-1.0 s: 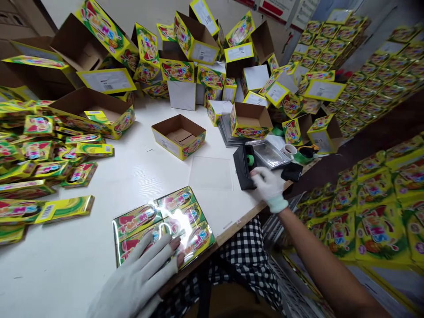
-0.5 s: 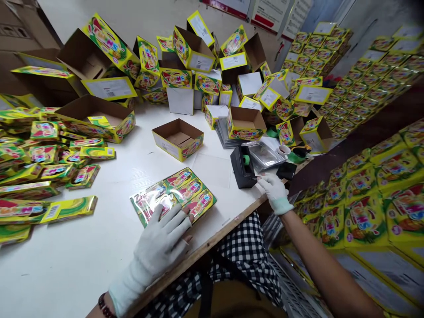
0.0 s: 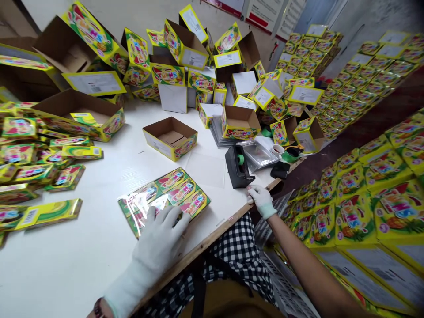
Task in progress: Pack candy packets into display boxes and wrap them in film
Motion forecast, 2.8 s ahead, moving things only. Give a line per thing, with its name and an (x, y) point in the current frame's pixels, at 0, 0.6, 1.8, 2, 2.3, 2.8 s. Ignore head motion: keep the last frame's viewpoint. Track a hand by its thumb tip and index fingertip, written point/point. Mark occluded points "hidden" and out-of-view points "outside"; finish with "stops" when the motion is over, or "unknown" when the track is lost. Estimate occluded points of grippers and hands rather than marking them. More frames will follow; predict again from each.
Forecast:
left hand: (179, 229)/(187, 218) (171, 242)/(177, 240) (138, 235)/(139, 218) (144, 258)/(151, 240) (149, 252)/(161, 247) (152, 245)/(163, 244)
right hand: (246, 187)/(248, 191) (197, 227)/(199, 233) (177, 193)/(175, 182) (176, 230)/(164, 214) (190, 239)/(175, 236) (250, 172)/(249, 176)

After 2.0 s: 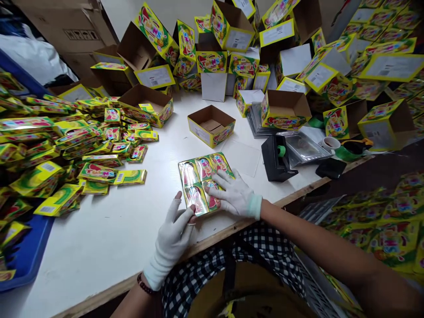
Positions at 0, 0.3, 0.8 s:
left hand: (191, 220)/(196, 208) (195, 217)/(204, 215) (197, 211)/(205, 213)
right hand: (215, 205)/(205, 189) (226, 215)/(214, 209) (293, 163)/(290, 167)

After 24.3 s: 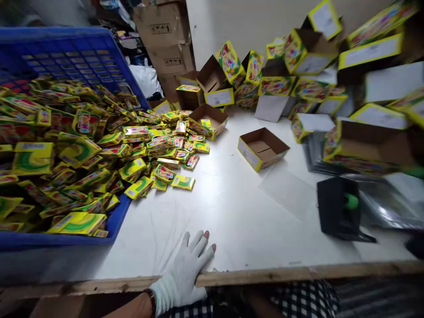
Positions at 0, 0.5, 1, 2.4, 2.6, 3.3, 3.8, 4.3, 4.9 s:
open yellow cardboard display box: (263, 148) (263, 148) (238, 168) (213, 198) (222, 220) (196, 266) (196, 266) (222, 229) (223, 212)
yellow candy packet: hidden hidden hidden hidden hidden (204, 216) (211, 257) (218, 219) (234, 201)
yellow candy packet: hidden hidden hidden (169, 222) (169, 222) (169, 222) (187, 225) (200, 239) (220, 261)
left hand: (201, 287)/(216, 247) (211, 290)/(214, 247) (180, 235)/(183, 226) unknown

